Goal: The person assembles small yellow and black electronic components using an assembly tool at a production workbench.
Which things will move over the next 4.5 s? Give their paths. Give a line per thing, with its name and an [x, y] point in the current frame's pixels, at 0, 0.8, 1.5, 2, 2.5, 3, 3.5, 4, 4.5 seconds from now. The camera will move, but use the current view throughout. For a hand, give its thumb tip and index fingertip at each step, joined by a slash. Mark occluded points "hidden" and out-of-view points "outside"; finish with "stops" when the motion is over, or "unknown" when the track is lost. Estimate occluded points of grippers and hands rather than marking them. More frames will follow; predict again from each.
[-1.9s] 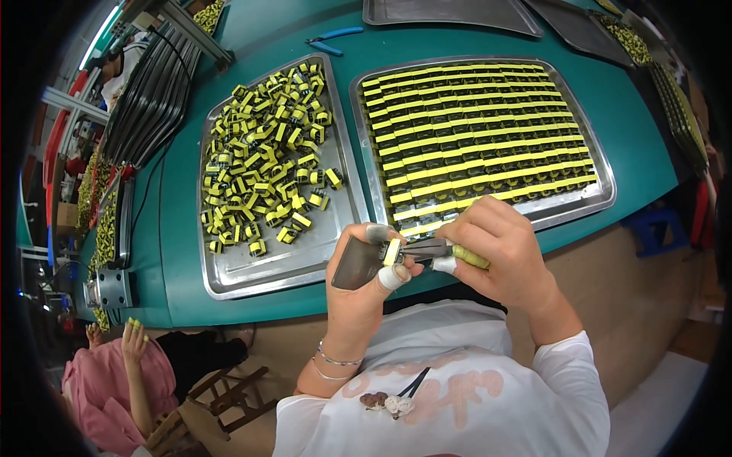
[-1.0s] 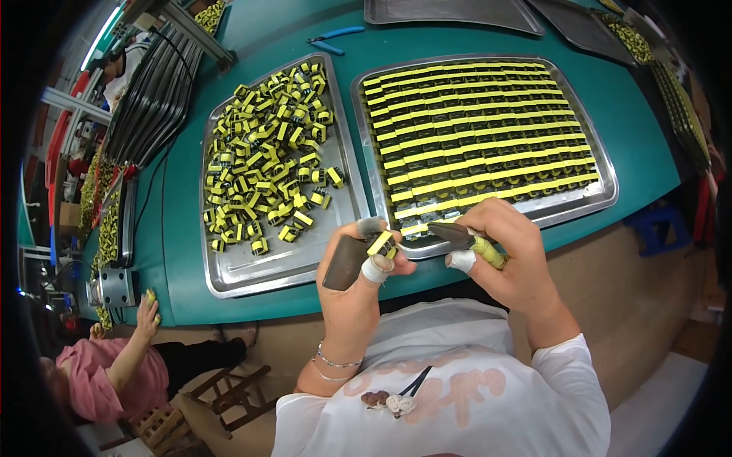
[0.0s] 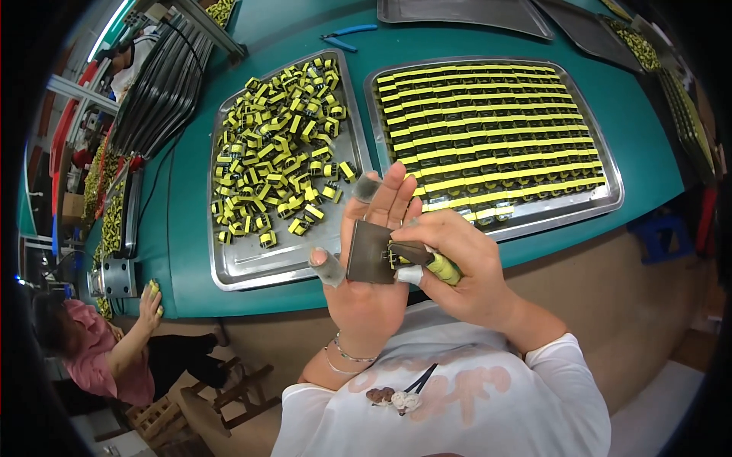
pliers with yellow-wrapped handles: [430, 259] [438, 253] [409, 256] [401, 248] [395, 252] [483, 234] [549, 219] [529, 217] [524, 220]
dark square metal plate: [371, 252] [387, 256] [385, 266] [352, 235] [346, 245] [379, 285] [299, 245] [324, 250] [309, 244]
left hand: [296, 253]/[370, 172] [323, 260]/[373, 172] [336, 269]/[355, 188] [280, 237]/[361, 168] [318, 224]/[381, 175] [367, 233]/[396, 203] [300, 242]/[301, 209] [329, 253]/[338, 215] [319, 247]/[314, 214]
right hand: [422, 272]/[403, 237] [424, 269]/[412, 242] [408, 273]/[401, 246] [404, 268]/[409, 244] [397, 274]/[393, 242] [412, 282]/[404, 269] [537, 224]/[547, 198] [530, 229]/[531, 201] [528, 227]/[528, 208]

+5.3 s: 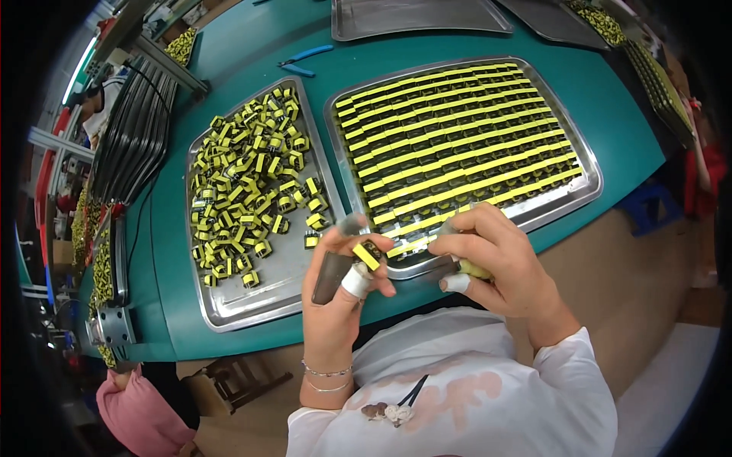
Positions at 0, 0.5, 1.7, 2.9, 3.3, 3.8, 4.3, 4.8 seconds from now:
pliers with yellow-wrapped handles: [461, 264] [446, 267] [446, 266] [443, 267] [443, 262] [441, 273] [420, 297] [419, 287]
dark square metal plate: [332, 278] [351, 272] [351, 281] [350, 295] [367, 286] [356, 281] [366, 287] [383, 282]
yellow and black component: [368, 255] [390, 256] [395, 270] [384, 267] [414, 276] [403, 278] [390, 286] hidden
left hand: [357, 272]/[355, 225] [386, 270]/[388, 227] [393, 281]/[385, 253] [401, 278]/[364, 263] [405, 282]/[385, 253] [282, 286]/[342, 217] [277, 311]/[344, 201] unknown
right hand: [446, 282]/[442, 249] [450, 277]/[443, 250] [454, 275]/[447, 253] [450, 278]/[446, 257] [430, 287]/[414, 254] [419, 293]/[404, 262] [417, 299]/[390, 272] [419, 297]/[398, 274]

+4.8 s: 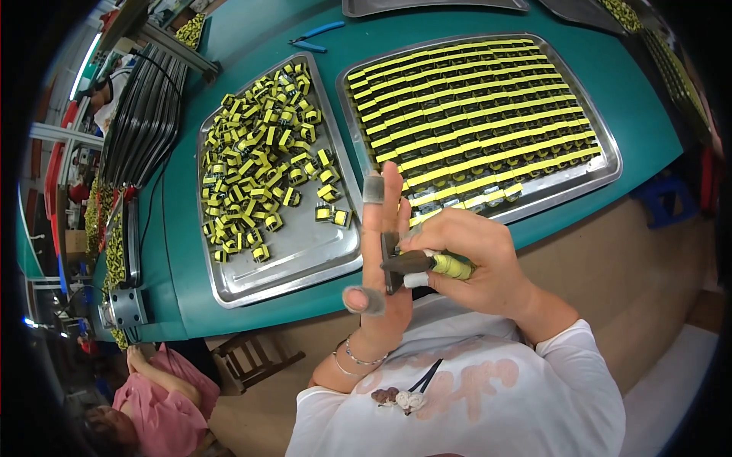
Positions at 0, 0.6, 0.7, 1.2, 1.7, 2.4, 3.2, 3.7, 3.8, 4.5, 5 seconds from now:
pliers with yellow-wrapped handles: [432, 262] [440, 299] [439, 308] [544, 235] [531, 193] [480, 236] [457, 242] [457, 242] [461, 236] [456, 263] [440, 266]
dark square metal plate: [395, 254] [415, 249] [417, 249] [302, 245] [308, 241] [339, 252] [357, 258] [357, 270] [353, 265] [352, 257] [373, 262]
yellow and black component: hidden hidden hidden [519, 214] hidden hidden [529, 186] stops
yellow and black component: [324, 213] [324, 213] [324, 213] [324, 213] [324, 213] [381, 241] [402, 245] [395, 244] [393, 241] [423, 258] [402, 257]
right hand: [432, 273]/[410, 247] [433, 285]/[413, 276] [432, 293]/[419, 281] [522, 233]/[527, 204] [537, 197]/[531, 176] [478, 246]/[486, 217] [465, 247]/[460, 229] [463, 252]/[460, 231] [459, 253]/[462, 227] [429, 285]/[421, 242] [423, 271]/[400, 240]

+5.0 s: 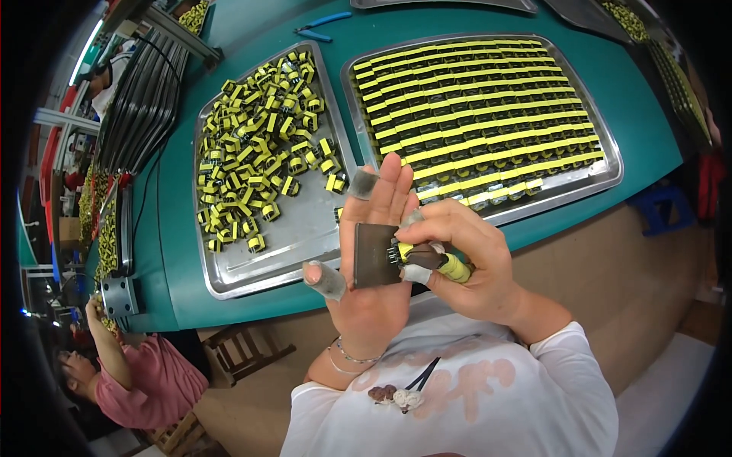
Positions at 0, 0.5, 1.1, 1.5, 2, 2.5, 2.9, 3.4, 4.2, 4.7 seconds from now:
pliers with yellow-wrapped handles: [443, 262] [435, 271] [437, 265] [443, 296] [579, 198] [556, 191] [549, 224] [473, 234] stops
dark square metal plate: [376, 255] [387, 259] [396, 261] [415, 242] [331, 239] [290, 253] [354, 251] [369, 249] [376, 251] [369, 257]
yellow and black component: [404, 251] [404, 256] [407, 251] [481, 218] [555, 182] hidden hidden hidden hidden hidden
yellow and black component: [340, 214] [340, 214] [340, 214] [340, 214] [343, 216] [314, 221] [388, 232] [407, 233] [418, 244] [409, 238]
left hand: [284, 267]/[363, 164] [303, 306]/[359, 167] [341, 297]/[384, 166] [399, 256]/[422, 191] [340, 224]/[328, 201] [310, 232]/[299, 205] [397, 248]/[376, 205] [415, 246]/[401, 209] [405, 247]/[420, 220] [411, 253]/[398, 218]
right hand: [425, 266]/[404, 233] [431, 276]/[408, 246] [435, 275]/[408, 245] [434, 280]/[419, 271] [564, 204]/[570, 176] [557, 198]/[553, 173] [517, 227]/[532, 204] [471, 247]/[469, 222] [478, 242]/[472, 223] [468, 252]/[471, 224]

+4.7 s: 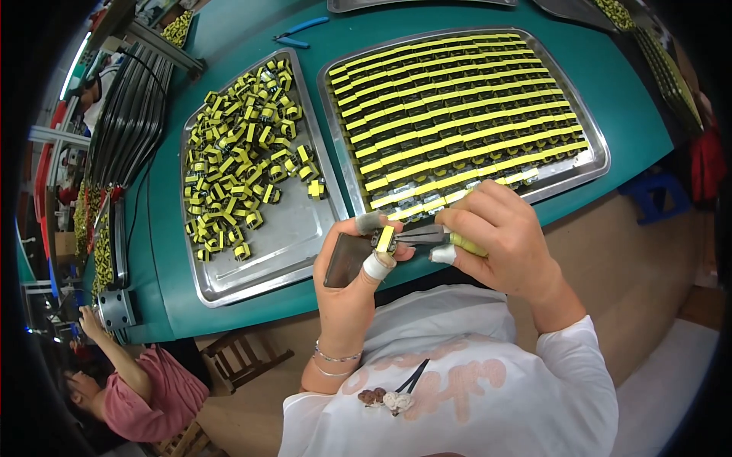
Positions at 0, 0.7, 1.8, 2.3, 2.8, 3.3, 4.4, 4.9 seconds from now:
pliers with yellow-wrapped handles: [448, 235] [448, 239] [449, 289] [440, 274] [431, 282] [459, 273] [437, 273] [433, 276]
dark square metal plate: [347, 260] [341, 265] [373, 330] [346, 317] [357, 321] [339, 324] [344, 321] [356, 319]
yellow and black component: [385, 240] [381, 241] [392, 309] [367, 291] [377, 298] [358, 299] [363, 297] [376, 296]
left hand: [387, 255]/[375, 221] [379, 254]/[376, 216] [361, 312]/[370, 281] [364, 299]/[364, 268] [375, 305]/[373, 275] [354, 308]/[354, 278] [370, 305]/[363, 275] [371, 305]/[372, 274]
right hand: [449, 251]/[449, 223] [449, 254]/[448, 227] [488, 274]/[487, 259] [467, 275]/[450, 256] [461, 279]/[449, 265] [486, 279]/[469, 257] [462, 274]/[450, 258] [459, 278]/[446, 259]

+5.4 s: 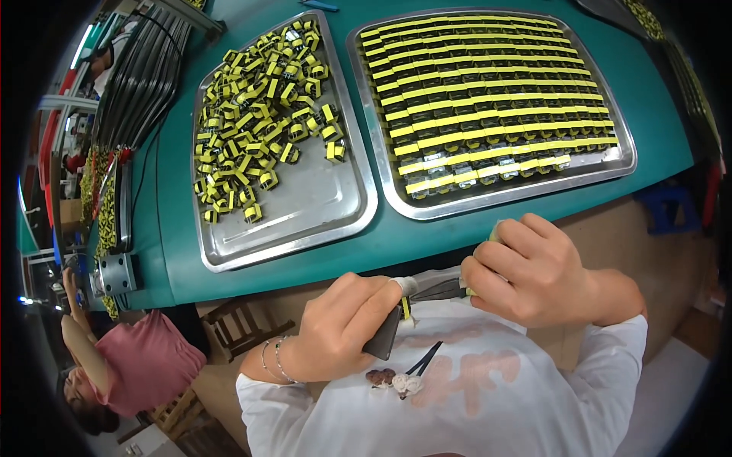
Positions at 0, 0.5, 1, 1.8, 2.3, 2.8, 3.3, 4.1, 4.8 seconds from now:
pliers with yellow-wrapped handles: [462, 283] [476, 248] [448, 233] [458, 228] [450, 252] [440, 262] [443, 253] [456, 257] [453, 259]
dark square metal plate: [383, 332] [349, 258] [366, 252] [325, 249] [366, 239] [377, 242] [380, 245] [368, 242] [375, 236]
yellow and black component: [405, 308] [389, 249] [413, 243] [423, 236] [404, 236] [402, 243] [402, 242] [410, 236] [412, 236]
left hand: [381, 310]/[398, 283] [385, 263]/[383, 208] [394, 244]/[404, 208] [275, 248]/[326, 194] [285, 255]/[358, 150] [308, 263]/[368, 151] [300, 273]/[369, 148] [273, 252]/[367, 164] [286, 244]/[379, 149]
right hand: [495, 288]/[489, 267] [459, 264]/[453, 237] [426, 259]/[414, 230] [424, 256]/[420, 214] [423, 257]/[405, 222] [417, 259]/[400, 228] [432, 258]/[403, 233] [422, 257]/[408, 218] [426, 259]/[405, 220]

